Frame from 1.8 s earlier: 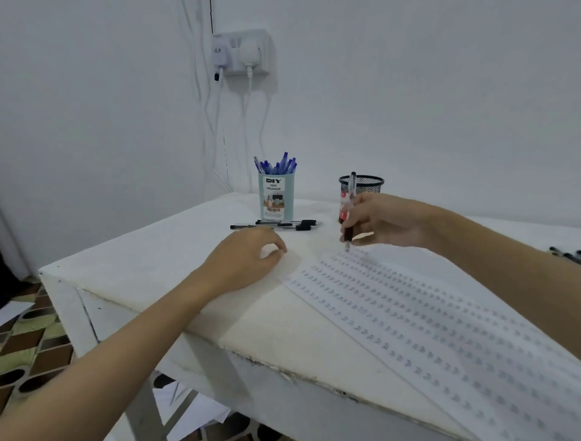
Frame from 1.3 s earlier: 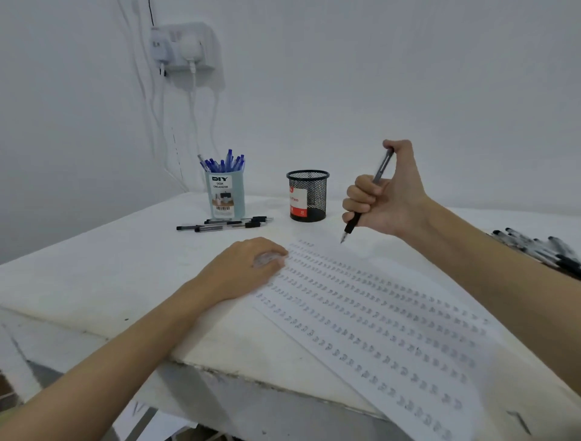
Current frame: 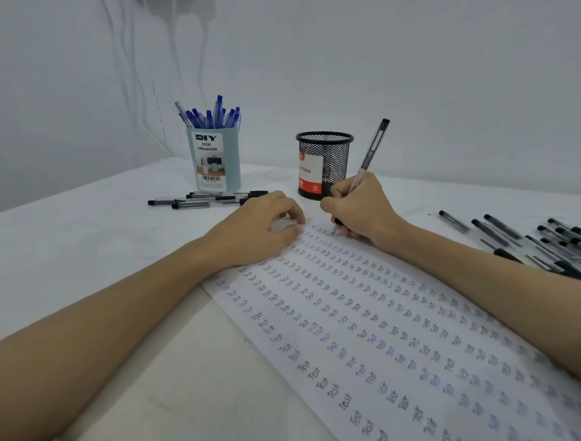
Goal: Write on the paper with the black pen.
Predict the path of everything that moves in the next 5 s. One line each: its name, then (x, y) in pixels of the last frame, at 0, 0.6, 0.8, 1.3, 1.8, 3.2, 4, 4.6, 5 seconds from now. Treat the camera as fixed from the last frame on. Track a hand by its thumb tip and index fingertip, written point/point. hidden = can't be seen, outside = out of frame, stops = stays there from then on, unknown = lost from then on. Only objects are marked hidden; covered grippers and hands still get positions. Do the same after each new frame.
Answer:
black pen with clear barrel: (361, 175) (356, 176) (356, 176) (359, 175) (370, 175) (415, 222) hidden hidden hidden
black pen with clear barrel: (213, 204) (213, 204) (213, 204) (213, 204) (213, 204) (213, 204) (213, 204) (208, 208) (284, 180)
left hand: (303, 223)/(307, 221) (302, 224)/(306, 222) (303, 223)/(305, 220) (303, 224)/(305, 221) (304, 224)/(306, 222) (300, 224)/(305, 222) (174, 228)/(180, 228) stops
right hand: (329, 207)/(348, 211) (327, 206)/(345, 212) (327, 205)/(344, 211) (329, 204)/(344, 212) (333, 198)/(339, 203) (383, 213)/(399, 221) (278, 181)/(275, 190) (243, 208)/(235, 204) (264, 185)/(276, 199)

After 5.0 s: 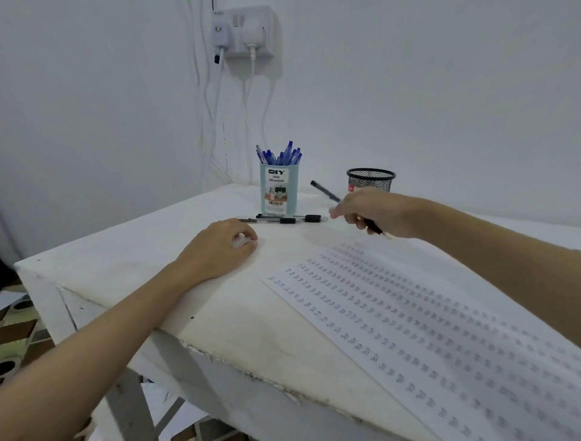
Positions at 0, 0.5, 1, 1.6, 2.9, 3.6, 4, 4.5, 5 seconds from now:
black pen with clear barrel: (350, 208) (424, 198) (405, 204) (390, 207) (383, 206) (383, 205) (391, 205) (390, 215) (378, 215)
left hand: (256, 240)/(258, 242) (349, 249)/(348, 245) (338, 238)/(346, 231) (336, 238)/(344, 233) (337, 237)/(343, 234) (336, 238)/(344, 235) (336, 238)/(344, 235) (351, 249)/(348, 238) (349, 248)/(348, 238)
right hand: (329, 211)/(339, 222) (422, 139)/(432, 190) (388, 180)/(363, 230) (348, 223)/(370, 234) (355, 238)/(376, 236) (357, 237)/(376, 234) (354, 228)/(374, 232) (377, 193)/(373, 211) (358, 205)/(352, 209)

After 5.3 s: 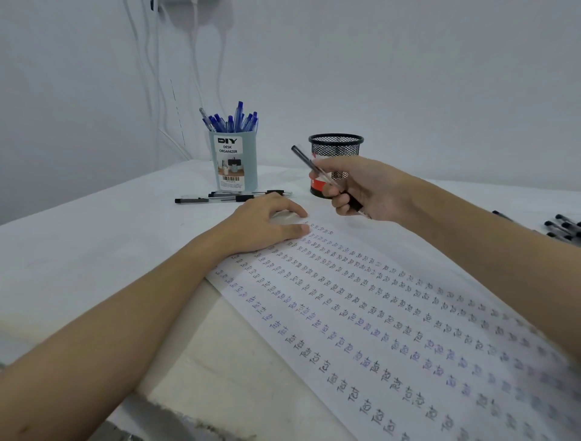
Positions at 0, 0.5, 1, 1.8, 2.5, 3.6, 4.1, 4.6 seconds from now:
black pen with clear barrel: (331, 182) (418, 207) (481, 239) hidden hidden hidden hidden (492, 241)
black pen with clear barrel: (219, 199) (219, 199) (219, 199) (219, 199) (222, 201) (457, 168) (406, 184) (392, 183)
white paper sheet with rows of writing: (381, 320) (381, 320) (381, 320) (381, 320) (381, 320) (420, 368) (414, 350) (411, 355)
left hand: (310, 225)/(310, 214) (311, 223)/(311, 217) (308, 223)/(311, 220) (184, 224)/(191, 224) (183, 222)/(192, 223) (325, 274)/(331, 250) (354, 252)/(346, 235) (352, 250)/(345, 230)
right hand: (311, 162)/(311, 177) (407, 203)/(403, 209) (487, 239)/(497, 238) (270, 188)/(259, 191) (241, 202)/(237, 198) (484, 46)/(462, 157) (384, 158)/(351, 214) (359, 215)/(377, 218)

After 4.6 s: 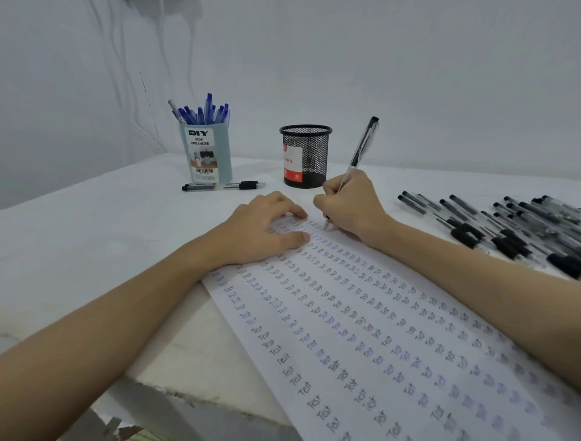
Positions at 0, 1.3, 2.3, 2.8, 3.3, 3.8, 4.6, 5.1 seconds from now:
black pen with clear barrel: (350, 171) (347, 172) (373, 178) (421, 198) (438, 229) hidden hidden hidden
black pen with clear barrel: (220, 187) (220, 187) (220, 187) (220, 187) (220, 187) (220, 187) (213, 186) (278, 164)
white paper sheet with rows of writing: (372, 323) (372, 323) (372, 323) (372, 323) (372, 323) (372, 323) (372, 323) (324, 298)
left hand: (316, 234)/(313, 217) (312, 234)/(313, 218) (310, 234)/(310, 222) (311, 233)/(312, 221) (314, 233)/(312, 220) (222, 225)/(223, 215) (189, 228)/(213, 209) (230, 231)/(244, 215)
right hand: (326, 202)/(340, 204) (329, 201)/(342, 201) (355, 157)/(346, 174) (384, 185)/(380, 197) (423, 220)/(426, 214) (283, 170)/(279, 182) (244, 185)/(234, 179) (288, 174)/(275, 169)

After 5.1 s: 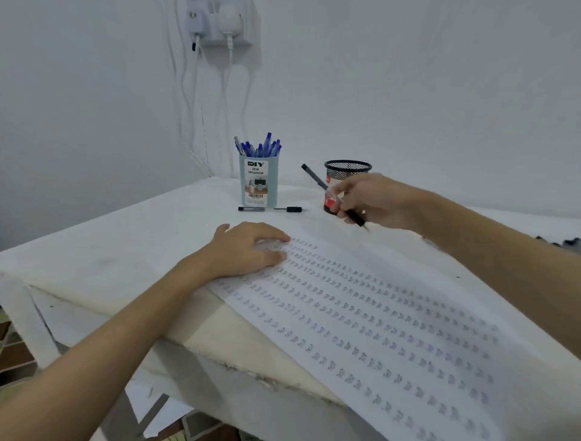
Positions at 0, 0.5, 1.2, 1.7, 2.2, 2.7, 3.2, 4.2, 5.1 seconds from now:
black pen with clear barrel: (336, 197) (395, 193) (377, 207) (375, 207) (376, 206) (379, 207) (391, 206) (418, 251) hidden
white paper sheet with rows of writing: (368, 318) (396, 332) stops
left hand: (289, 251)/(296, 238) (328, 262)/(324, 246) (318, 245)/(325, 237) (317, 245)/(325, 237) (317, 245)/(325, 236) (318, 245)/(324, 237) (320, 246)/(324, 237) (310, 237)/(311, 232) (279, 227)/(272, 221)
right hand: (338, 205)/(328, 200) (395, 123)/(379, 188) (337, 222)/(346, 239) (349, 230)/(364, 234) (349, 230)/(363, 236) (350, 229)/(360, 237) (354, 222)/(358, 227) (391, 241)/(401, 245) (328, 206)/(314, 196)

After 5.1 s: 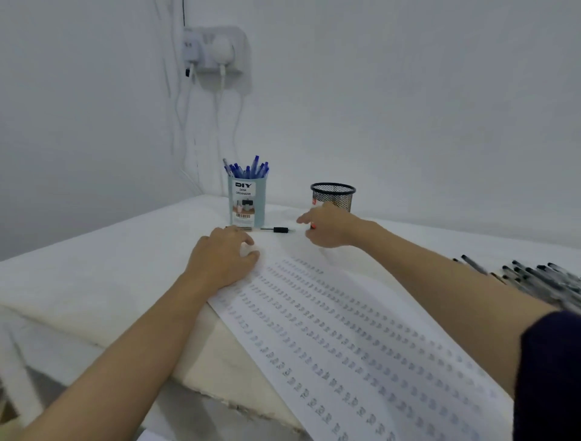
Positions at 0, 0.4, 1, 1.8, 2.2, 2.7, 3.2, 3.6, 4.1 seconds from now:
black pen with clear barrel: (260, 229) (255, 226) (325, 213) (379, 234) (352, 219) (344, 225) stops
left hand: (259, 246)/(253, 240) (251, 245)/(246, 236) (271, 247)/(272, 241) (306, 275)/(304, 260) (307, 274)/(305, 259) (303, 273)/(300, 256) (307, 273)/(303, 256) (306, 275)/(310, 255) (307, 275)/(309, 254)
right hand: (308, 226)/(294, 216) (283, 228)/(277, 223) (330, 240)/(326, 227) (376, 180)/(391, 220) (342, 196)/(315, 213) (312, 222)/(310, 249) (310, 233)/(314, 251) (317, 244)/(328, 250) (318, 249)/(329, 254)

